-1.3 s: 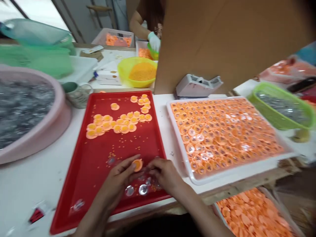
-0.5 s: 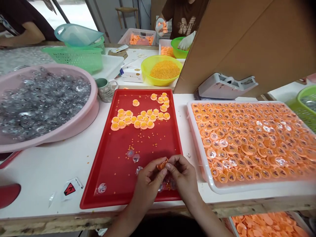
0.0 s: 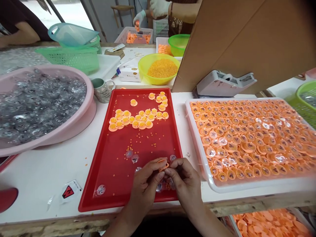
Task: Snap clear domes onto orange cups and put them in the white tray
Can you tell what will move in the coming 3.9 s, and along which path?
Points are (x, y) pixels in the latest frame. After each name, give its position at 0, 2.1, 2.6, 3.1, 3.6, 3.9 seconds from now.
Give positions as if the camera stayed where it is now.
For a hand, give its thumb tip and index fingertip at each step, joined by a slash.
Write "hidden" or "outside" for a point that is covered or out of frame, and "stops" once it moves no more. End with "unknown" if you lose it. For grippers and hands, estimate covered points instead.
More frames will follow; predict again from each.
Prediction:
orange cup: (113, 127) hidden hidden hidden (141, 166) (144, 168)
right hand: (168, 168)/(170, 170) (202, 168)/(198, 170) (242, 150)/(232, 147) (239, 156)/(236, 157) (166, 171)/(157, 167) (167, 167)/(159, 163)

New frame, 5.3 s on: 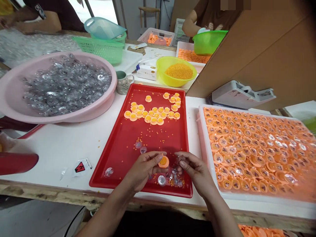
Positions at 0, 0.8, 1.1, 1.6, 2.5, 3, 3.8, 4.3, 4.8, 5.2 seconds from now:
orange cup: (163, 162) (166, 160) (170, 162) (169, 161) (258, 180) (254, 163) hidden hidden hidden hidden
orange cup: (148, 118) (148, 118) (148, 118) (148, 118) (148, 118) (152, 128) (162, 151) (155, 158) (158, 156) (155, 156)
clear plastic dome: (178, 160) (167, 158) (170, 159) (169, 157) (259, 178) (255, 162) hidden hidden hidden hidden
left hand: (164, 155)/(167, 154) (171, 167)/(173, 161) (172, 165)/(175, 161) (170, 164)/(172, 157) unknown
right hand: (179, 162)/(177, 156) (172, 162)/(169, 161) (178, 168)/(174, 169) (175, 168)/(175, 163) (265, 181)/(260, 180) (264, 162)/(258, 164) (183, 166)/(176, 166) (167, 161)/(163, 163) (171, 162)/(163, 160) (171, 162)/(164, 159)

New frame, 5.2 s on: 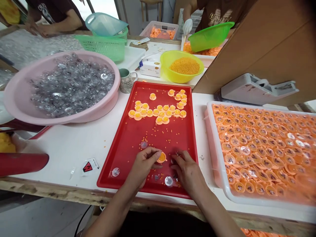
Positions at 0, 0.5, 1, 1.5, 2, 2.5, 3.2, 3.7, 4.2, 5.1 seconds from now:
orange cup: (161, 157) (159, 155) (162, 157) (174, 160) (175, 160) (175, 163) (175, 162) (210, 163) (264, 168) hidden
orange cup: (159, 120) (159, 120) (159, 120) (159, 120) (159, 120) (159, 120) (159, 120) (159, 120) (159, 131) (158, 153)
clear plastic dome: hidden hidden (179, 162) (175, 158) (175, 157) (175, 159) (175, 158) (210, 160) (264, 167) hidden
left hand: (163, 151)/(162, 153) (159, 150)/(161, 150) (164, 153)/(165, 151) (177, 161)/(177, 157) (175, 168)/(174, 152) (176, 169)/(174, 159) (177, 163)/(178, 159) (176, 133)/(175, 128) unknown
right hand: (177, 163)/(171, 159) (180, 164)/(174, 163) (179, 165)/(178, 162) (177, 160)/(176, 158) (184, 168)/(180, 168) (183, 168)/(180, 170) (181, 168)/(179, 160) (218, 167)/(213, 162) (272, 168)/(270, 173) (181, 164)/(173, 164)

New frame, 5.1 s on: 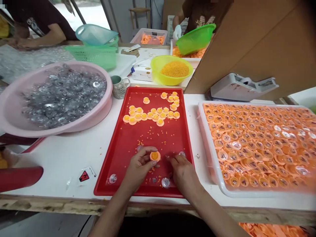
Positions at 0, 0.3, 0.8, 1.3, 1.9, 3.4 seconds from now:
orange cup: (155, 156) (158, 157) (158, 159) (167, 169) (166, 166) (173, 167)
clear plastic dome: hidden hidden hidden (172, 156) (168, 159) (172, 163)
left hand: (159, 160)/(157, 151) (162, 160)/(160, 151) (161, 161)/(159, 154) (169, 169)/(170, 158) (169, 170)/(169, 158) (170, 169)/(179, 160)
right hand: (178, 165)/(170, 165) (177, 162)/(171, 158) (176, 150)/(171, 150) (172, 157)/(171, 153) (170, 161)/(170, 156) (181, 169)/(174, 171)

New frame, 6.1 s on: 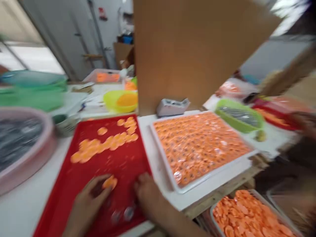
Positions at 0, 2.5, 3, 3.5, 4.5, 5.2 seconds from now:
orange cup: (110, 183) hidden (138, 194) (138, 215) (140, 226) (167, 195)
clear plastic dome: hidden hidden (138, 191) (138, 208) (140, 217) (167, 193)

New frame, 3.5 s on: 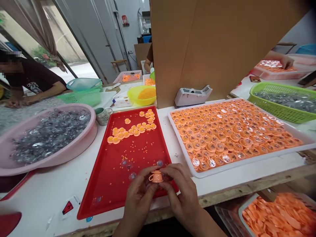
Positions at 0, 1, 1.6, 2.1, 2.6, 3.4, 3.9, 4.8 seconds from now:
orange cup: (157, 176) (158, 184) (183, 170) (197, 158) hidden hidden hidden hidden
orange cup: (148, 127) (148, 127) (148, 127) (148, 127) (144, 140) (136, 173) (141, 175) (143, 174)
clear plastic dome: (157, 172) (158, 179) (183, 168) (197, 157) hidden hidden hidden hidden
clear plastic dome: hidden hidden hidden hidden hidden (153, 169) (149, 181) (153, 176)
left hand: (158, 182)/(156, 171) (156, 188)/(160, 178) (171, 182)/(172, 165) (144, 146)/(146, 144) (151, 126)/(150, 123) (140, 172)/(142, 168) (139, 170)/(143, 167) (142, 169)/(145, 169)
right hand: (165, 180)/(158, 173) (164, 186)/(164, 178) (185, 173)/(186, 168) (194, 154)/(195, 156) unknown

